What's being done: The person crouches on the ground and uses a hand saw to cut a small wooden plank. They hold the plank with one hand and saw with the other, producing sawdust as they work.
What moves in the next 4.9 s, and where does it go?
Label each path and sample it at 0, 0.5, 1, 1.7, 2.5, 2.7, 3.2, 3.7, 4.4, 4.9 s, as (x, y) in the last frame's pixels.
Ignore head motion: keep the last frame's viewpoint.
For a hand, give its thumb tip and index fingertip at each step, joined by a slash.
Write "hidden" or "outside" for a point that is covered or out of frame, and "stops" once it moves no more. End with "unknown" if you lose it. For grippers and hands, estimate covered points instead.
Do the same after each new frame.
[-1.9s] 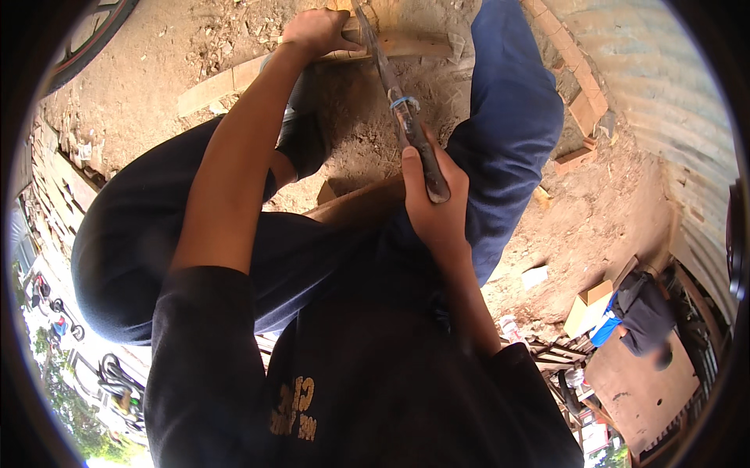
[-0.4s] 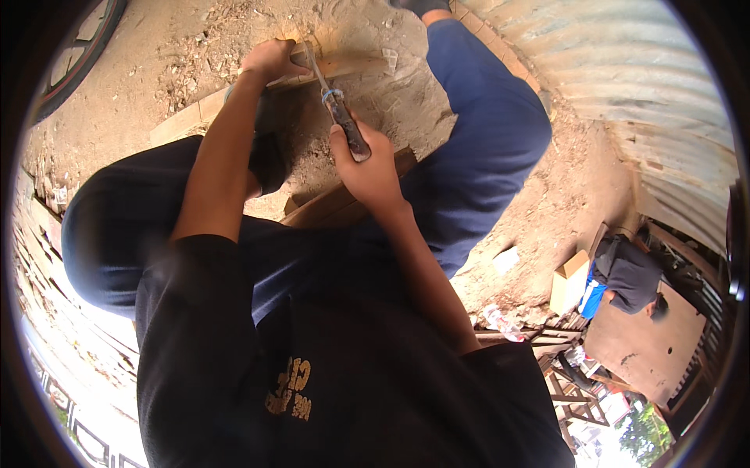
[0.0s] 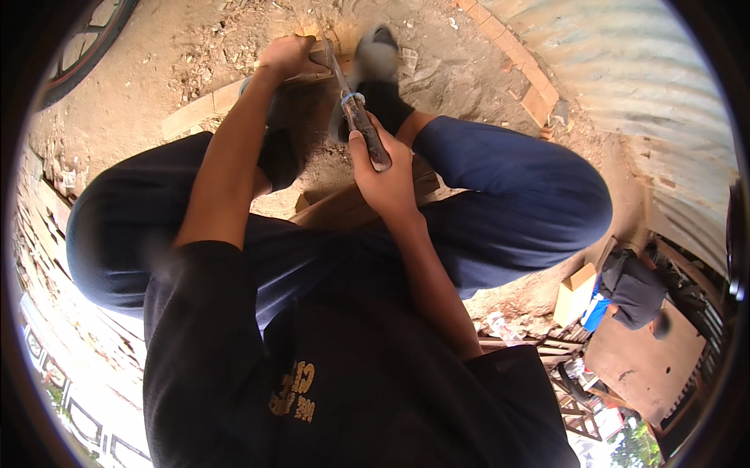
hand saw with dark handle: (349, 99) (360, 103) (368, 121) (361, 107) (369, 117) (354, 64) (356, 101) (365, 102) (377, 136) (367, 106)
right hand: (354, 137)/(360, 114) (366, 142)/(373, 120) (376, 157)/(381, 132) (365, 150)/(375, 120) (371, 143)/(373, 128) (355, 107)/(359, 95) (360, 136)/(368, 110) (366, 133)/(371, 112) (382, 167)/(387, 140) (373, 156)/(377, 134)

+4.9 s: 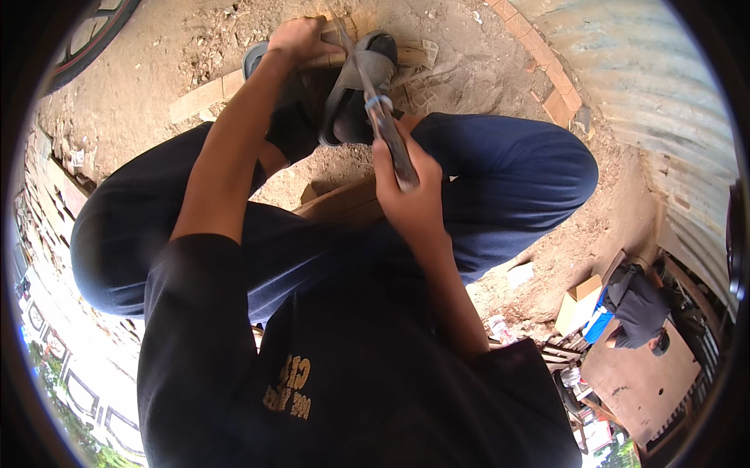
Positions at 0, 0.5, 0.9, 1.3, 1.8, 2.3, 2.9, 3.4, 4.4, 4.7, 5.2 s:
hand saw with dark handle: (375, 102) (384, 160) (390, 176) (394, 174) (383, 122) (386, 137) (407, 136) (405, 142) (381, 164) (384, 150) (376, 142)
small wooden plank: (333, 33) (329, 41) (331, 37) (332, 42) (330, 36) (319, 37) (318, 33) (315, 47) (322, 44) stops
left hand: (339, 56)/(320, 31) (333, 58)/(317, 32) (335, 56)/(315, 30) (331, 59)/(314, 33) (332, 57)/(309, 31) (329, 55)/(305, 30) (323, 52)/(303, 32) (315, 70)/(307, 44) (330, 68)/(307, 43) (334, 68)/(312, 42) (336, 67)/(312, 39)
right hand: (379, 157)/(384, 132) (389, 211)/(404, 177) (393, 224)/(404, 192) (389, 214)/(405, 178) (381, 192)/(397, 154) (388, 201)/(400, 166) (410, 205)/(422, 166) (417, 215)/(425, 166) (383, 215)/(400, 175) (384, 208)/(401, 171) (381, 198)/(394, 165)

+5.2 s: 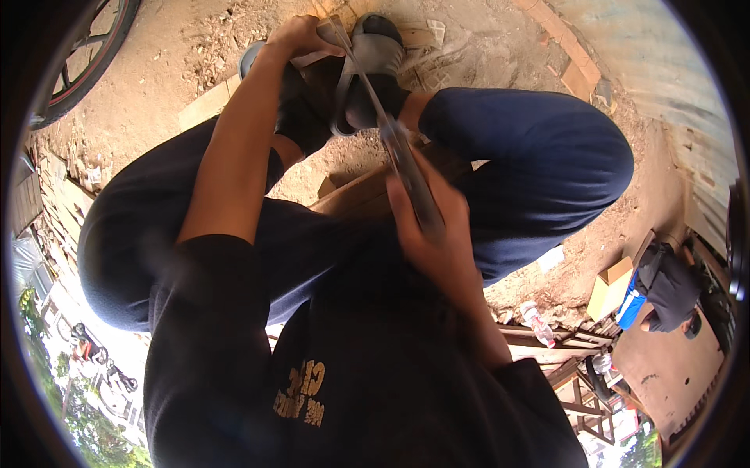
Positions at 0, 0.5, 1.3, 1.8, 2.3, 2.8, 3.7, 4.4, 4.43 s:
hand saw with dark handle: (388, 126) (390, 112) (395, 141) (375, 79) (381, 90) (362, 82) (368, 66) (376, 93) (386, 113)
left hand: (346, 55)/(318, 30) (341, 55)/(314, 27) (335, 57)/(312, 25) (325, 57)/(315, 26) (328, 54)/(318, 25) (335, 55)/(315, 24) (320, 53)/(314, 25) (329, 53)/(314, 25) (327, 53)/(312, 24)
right hand: (398, 186)/(410, 150) (395, 172)/(404, 143) (399, 187)/(407, 157) (387, 145)/(388, 109) (395, 140)/(395, 98) (380, 118)/(377, 88) (383, 118)/(377, 84) (392, 140)/(387, 104) (400, 161)/(397, 122)

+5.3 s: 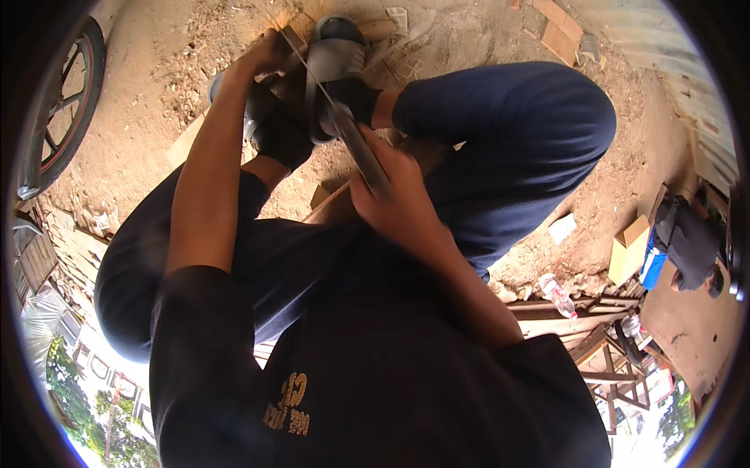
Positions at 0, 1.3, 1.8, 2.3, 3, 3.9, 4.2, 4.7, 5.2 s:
hand saw with dark handle: (337, 111) (338, 113) (332, 93) (337, 90) (343, 117) (326, 85) (330, 77) (320, 95) (333, 106)
small wooden plank: (291, 44) (302, 57) (306, 50) (307, 48) (306, 48) (301, 45) (295, 45) (296, 50) (296, 43)
left hand: (287, 67)/(272, 38) (301, 75)/(285, 47) (301, 71)/(283, 43) (304, 67)/(288, 35) (302, 64)/(284, 40) (297, 66)/(281, 41) (297, 63)/(277, 38) stops
right hand: (360, 178)/(357, 123) (356, 168)/(354, 124) (351, 151)/(357, 104) (349, 133)/(357, 101) (360, 166)/(359, 127) (335, 127)/(339, 98) (339, 120)/(338, 96) (325, 152)/(338, 102) (342, 153)/(347, 120)

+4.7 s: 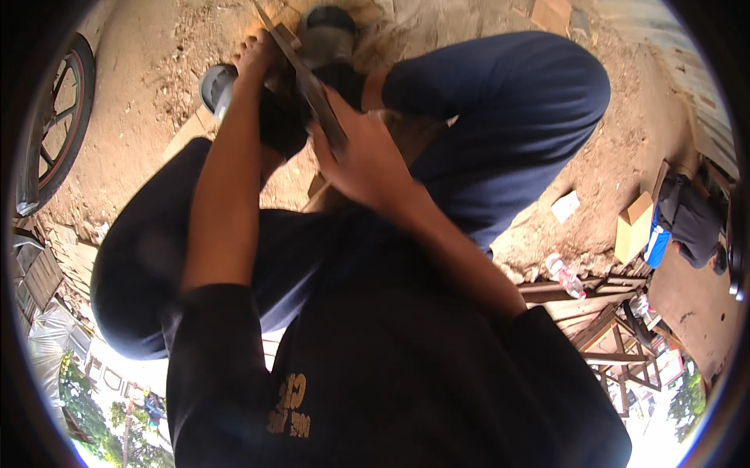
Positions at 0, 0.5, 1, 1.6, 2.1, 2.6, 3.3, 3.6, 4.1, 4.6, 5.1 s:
hand saw with dark handle: (307, 81) (320, 89) (298, 48) (321, 91) (298, 48) (317, 85) (329, 89) (343, 85) (378, 147) (349, 108) (368, 122)
small wooden plank: (281, 42) (280, 36) (284, 35) (287, 36) (292, 33) (291, 37) (296, 34) (290, 37) (287, 37) (284, 37) (290, 36)
right hand: (316, 137)/(325, 86) (333, 136)/(336, 102) (310, 82)/(309, 66) (340, 133)/(341, 118) (311, 76)/(314, 62) (333, 120)/(331, 104) (352, 133)/(350, 105) (367, 133)/(368, 101) (406, 214)/(410, 171) (376, 157)/(375, 121) (393, 182)/(392, 144)

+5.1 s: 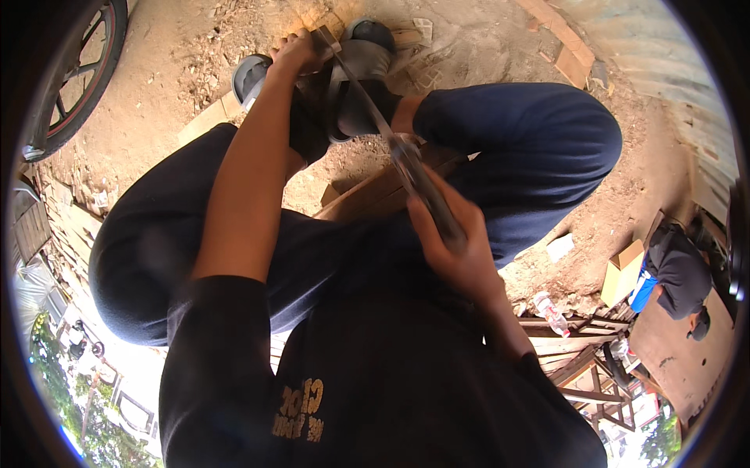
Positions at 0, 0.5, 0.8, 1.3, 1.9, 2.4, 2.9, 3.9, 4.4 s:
hand saw with dark handle: (397, 144) (414, 181) (415, 183) (387, 123) (406, 173) (374, 115) (382, 124) (367, 90) (390, 134)
left hand: (317, 58)/(301, 32) (305, 63)/(287, 38) (310, 58)/(290, 34) stops
right hand: (414, 203)/(416, 167) (432, 246)/(439, 207) (428, 234)/(436, 192) (406, 184)/(411, 146) (424, 232)/(428, 195) (383, 168)/(388, 132) (389, 179)/(396, 147) (373, 141)/(379, 111) (406, 185)/(407, 157)

